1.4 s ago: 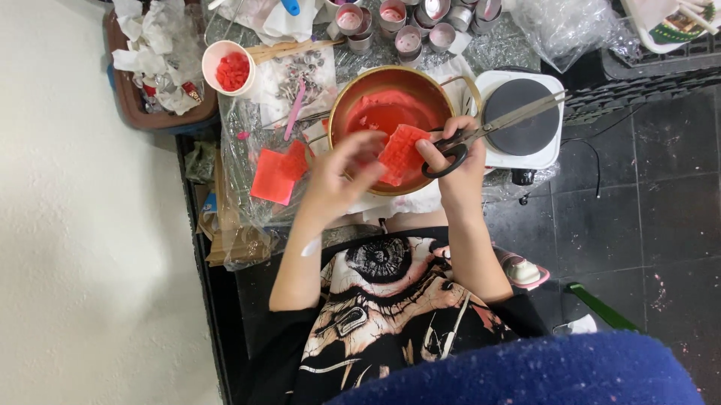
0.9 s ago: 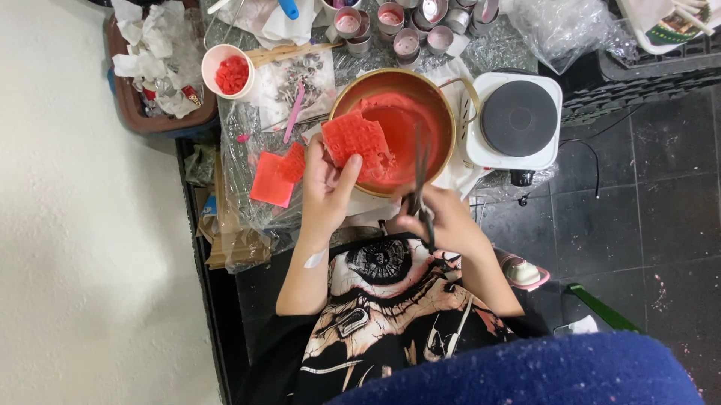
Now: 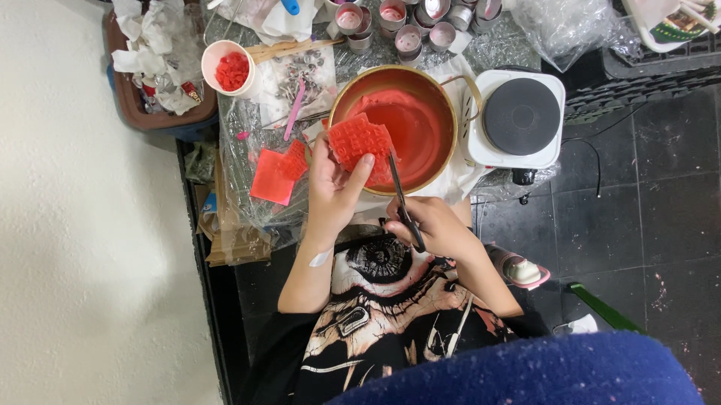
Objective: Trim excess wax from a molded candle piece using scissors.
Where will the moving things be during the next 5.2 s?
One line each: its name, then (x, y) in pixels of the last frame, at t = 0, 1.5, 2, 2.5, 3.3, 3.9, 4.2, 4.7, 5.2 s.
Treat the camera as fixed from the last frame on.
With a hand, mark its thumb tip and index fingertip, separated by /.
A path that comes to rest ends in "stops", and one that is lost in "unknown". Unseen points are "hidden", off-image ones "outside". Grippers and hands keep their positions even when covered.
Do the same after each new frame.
right hand: (387, 227)/(395, 221) (392, 232)/(405, 224) (402, 244)/(405, 231) (403, 243)/(410, 232) (405, 245)/(419, 235) (407, 250)/(413, 232) (402, 250)/(405, 228) (400, 246)/(403, 223) (400, 248)/(411, 227)

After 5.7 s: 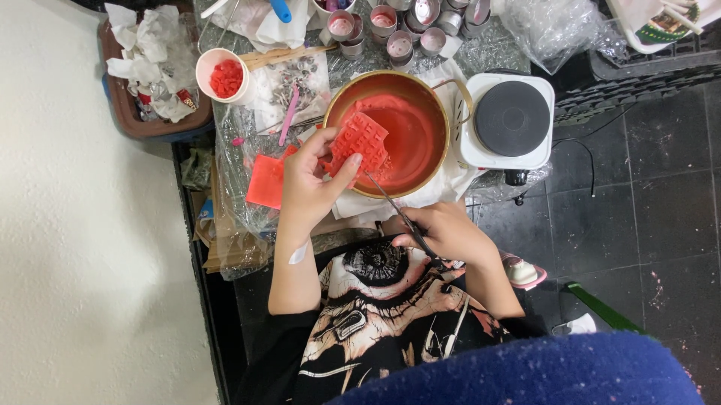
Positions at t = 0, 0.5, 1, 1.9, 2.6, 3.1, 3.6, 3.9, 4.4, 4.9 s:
black-handled scissors: (400, 214) (400, 210) (399, 209) (397, 203) (413, 220) (464, 150) (466, 150) (464, 152) (455, 150) (478, 150)
red grid-patterned wax slab: (358, 144) (352, 149) (352, 152) (351, 152) (337, 135) (380, 171) (380, 159) (378, 159) (372, 167) (398, 148)
left hand: (358, 159)/(349, 134) (356, 156)/(345, 132) (354, 158)/(344, 132) (359, 161)/(350, 131) (354, 146)/(336, 116) (393, 190)/(381, 150) (394, 183)/(368, 127) (389, 179)/(368, 134) (382, 194)/(382, 163) (345, 174)/(343, 160)
right hand: (394, 245)/(400, 225) (392, 245)/(403, 228) (393, 245)/(408, 228) (385, 231)/(398, 214) (397, 241)/(408, 220) (404, 168)/(433, 156) (403, 158)/(435, 151) (402, 158)/(434, 153) (395, 164)/(425, 154) (422, 150)/(452, 147)

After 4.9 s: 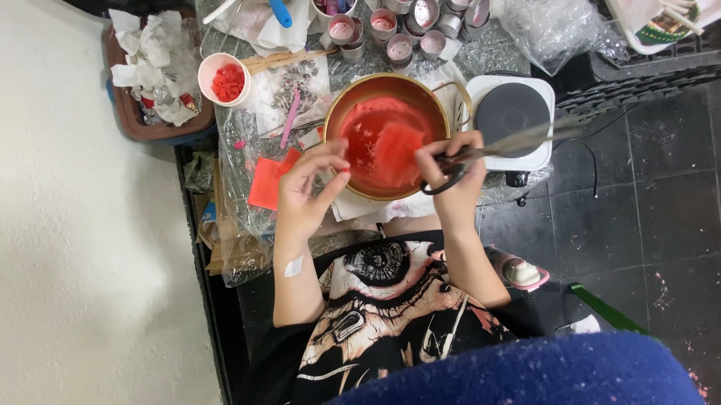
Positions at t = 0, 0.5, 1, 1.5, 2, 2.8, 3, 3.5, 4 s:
black-handled scissors: (478, 153) (455, 163) (466, 170) (456, 168) (395, 207) (407, 203) (413, 179) (434, 157) (436, 153)
red grid-patterned wax slab: (398, 152) (358, 169) (365, 177) (359, 176) (355, 175) (359, 172) (364, 170) (391, 163) (389, 164)
left hand: (346, 178)/(344, 164) (378, 172)/(374, 160) (385, 179)/(384, 169) (375, 171)/(376, 165) (371, 171)/(373, 166) (371, 171)/(372, 168) (379, 169)/(380, 166) (238, 94)/(233, 100) (348, 145)/(351, 121)
right hand: (422, 153)/(452, 151) (399, 168)/(427, 159) (404, 179)/(437, 165) (426, 193)/(427, 175) (393, 247)/(392, 230) (406, 237)/(399, 229) (393, 197)/(394, 197) (408, 174)/(408, 166) (411, 172)/(407, 164)

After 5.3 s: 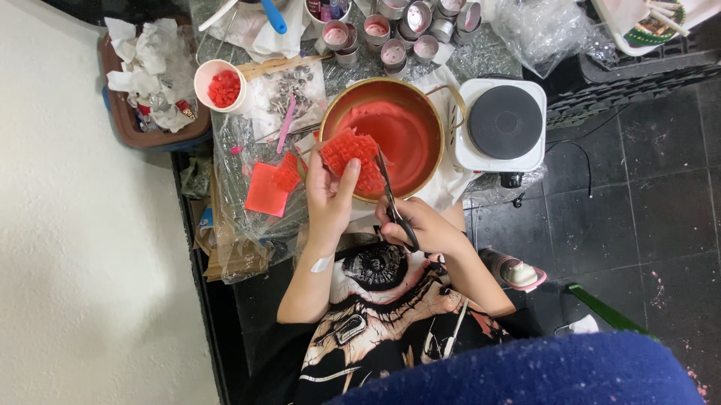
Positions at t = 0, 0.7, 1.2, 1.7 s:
black-handled scissors: (391, 200) (393, 200) (423, 190) (415, 184)
red grid-patterned wax slab: (354, 160) (285, 149) (252, 151) (284, 163)
left hand: (354, 162)/(343, 141) (289, 150)/(275, 132) (251, 162)/(237, 145) (281, 168)/(273, 151)
right hand: (381, 229)/(389, 226) (381, 229)/(381, 217) (415, 212)/(406, 178) (419, 212)/(409, 157)

